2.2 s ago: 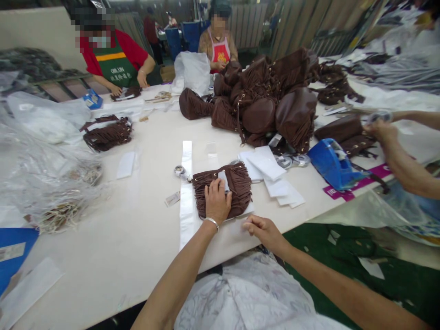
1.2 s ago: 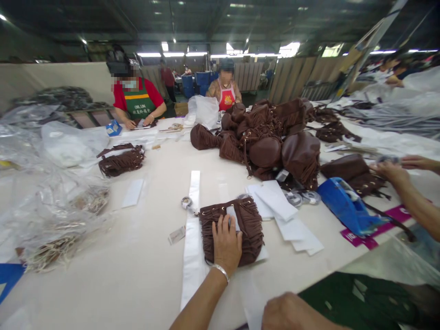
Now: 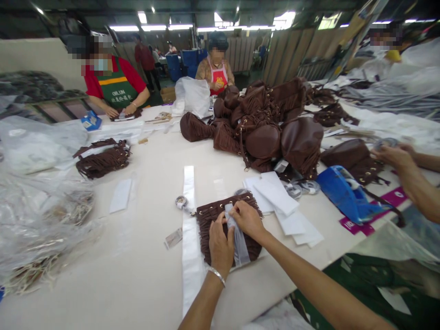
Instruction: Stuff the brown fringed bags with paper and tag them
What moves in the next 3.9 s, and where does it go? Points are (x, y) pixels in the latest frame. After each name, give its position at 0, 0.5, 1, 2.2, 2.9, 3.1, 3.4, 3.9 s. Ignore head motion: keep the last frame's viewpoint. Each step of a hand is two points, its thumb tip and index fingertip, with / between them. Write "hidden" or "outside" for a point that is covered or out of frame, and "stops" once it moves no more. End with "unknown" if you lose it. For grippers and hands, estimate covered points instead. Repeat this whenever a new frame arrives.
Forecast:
piece of clear tape: (219, 184) (219, 184) (219, 184) hidden (219, 178) (222, 177) (219, 174) (220, 185)
left hand: (231, 227)/(226, 215) (235, 229)/(235, 219) (236, 230)/(235, 220) (232, 229)/(234, 219) stops
right hand: (234, 211)/(235, 214) (233, 211)/(234, 212) (253, 251)/(241, 224) (223, 176)/(221, 168) (215, 172)/(215, 169) (218, 171)/(219, 169) (215, 170)/(217, 167) (219, 178)/(219, 175)

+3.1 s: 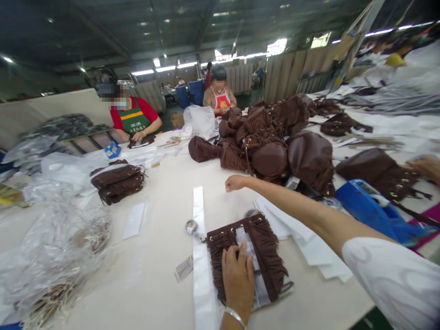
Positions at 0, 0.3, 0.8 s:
piece of clear tape: (230, 197) (227, 195) (228, 209)
right hand: (225, 191)/(226, 189) (223, 191)/(224, 187) (227, 200)/(226, 197)

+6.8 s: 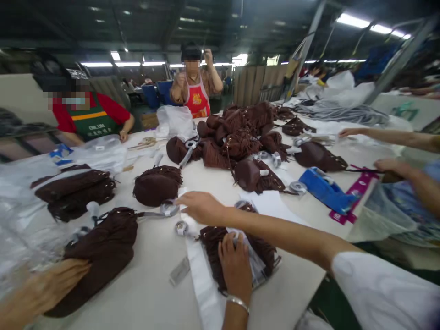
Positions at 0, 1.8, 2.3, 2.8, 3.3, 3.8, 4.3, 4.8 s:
translucent plastic wrapping strip: (253, 259) hidden hidden (249, 246) (243, 250) (241, 248) stops
piece of clear tape: hidden (353, 190) (364, 194) (364, 217) (261, 270) (252, 273) (250, 268) (249, 267)
right hand: (180, 213)/(174, 208) (352, 190)/(356, 194) (362, 194)/(366, 199) (358, 205)/(368, 217) (262, 270)/(265, 269) (257, 274)/(255, 274) (255, 277)/(254, 281) (252, 277)/(255, 285)

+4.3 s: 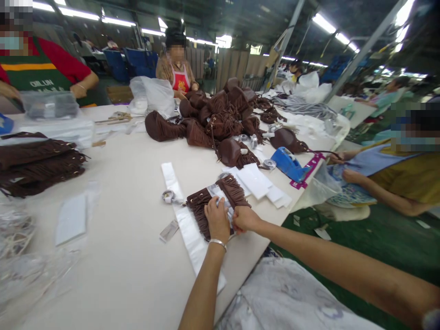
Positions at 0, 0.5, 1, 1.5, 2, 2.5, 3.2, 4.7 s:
brown fringed bag: (219, 207) (217, 208) (219, 209) (221, 208) (224, 206) (228, 203) (228, 200) (225, 208)
translucent plastic wrapping strip: (223, 204) (223, 204) (225, 207) (228, 208) (229, 207) (232, 207) (232, 204) (229, 205)
left hand: (225, 209)/(225, 199) (225, 209)/(225, 200) (225, 210)/(225, 200) (227, 209)/(226, 199) (229, 207)/(226, 198) (230, 206)/(227, 196) (231, 217)/(229, 204) unknown
right hand: (235, 224)/(235, 226) (233, 224)/(235, 228) (237, 227)/(238, 227) (247, 230)/(247, 229) (247, 225)/(245, 221) (254, 193)/(253, 194) (245, 209)/(238, 207) (246, 203)/(245, 201)

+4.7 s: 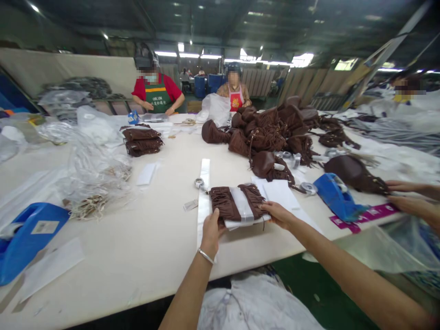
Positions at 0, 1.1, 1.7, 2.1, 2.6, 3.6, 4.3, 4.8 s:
brown fringed bag: (237, 204) (244, 212) (243, 211) (246, 212) (242, 205) (238, 195) stops
translucent plastic wrapping strip: (241, 204) (247, 213) (246, 212) (248, 212) (242, 204) (239, 195) stops
right hand: (258, 208)/(259, 207) (245, 201)/(244, 188) (248, 201)/(248, 188) (245, 182)/(241, 180) (202, 186)/(198, 185) (225, 192)/(225, 192) (225, 192)/(223, 194) (225, 195)/(221, 195)

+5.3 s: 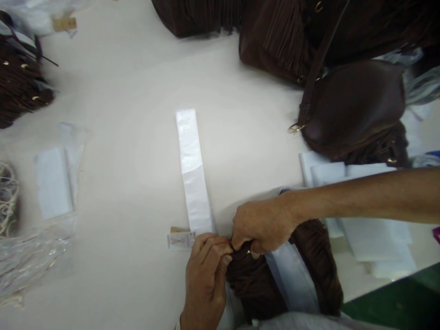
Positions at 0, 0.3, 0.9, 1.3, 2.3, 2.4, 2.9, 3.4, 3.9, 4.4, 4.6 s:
brown fringed bag: (283, 268) (282, 270) (294, 273) (293, 273) (307, 282) (305, 282) (303, 292) (311, 309) (313, 321) (303, 310) (307, 317)
translucent plastic wrapping strip: (291, 277) (292, 277) (299, 284) (294, 280) (305, 282) (304, 282) (302, 292) (311, 310) (318, 326) (309, 312) (312, 319)
left hand: (225, 257)/(235, 254) (222, 255)/(228, 247) (229, 253)/(233, 248) (239, 259)/(234, 236) (253, 249)/(253, 249) (252, 249)/(252, 247) (251, 250)/(250, 250) (255, 258)/(252, 249) (293, 329)/(285, 299) (290, 300)/(277, 275) (293, 301)/(277, 274)
right hand: (256, 256)/(247, 259) (253, 255)/(242, 255) (255, 256)/(256, 256) (299, 208)/(282, 198) (311, 237)/(291, 227) (308, 240)/(290, 225) (299, 235)/(292, 220) (311, 246)/(295, 226) (326, 293)/(317, 278) (320, 288)/(308, 276) (319, 297)/(312, 278)

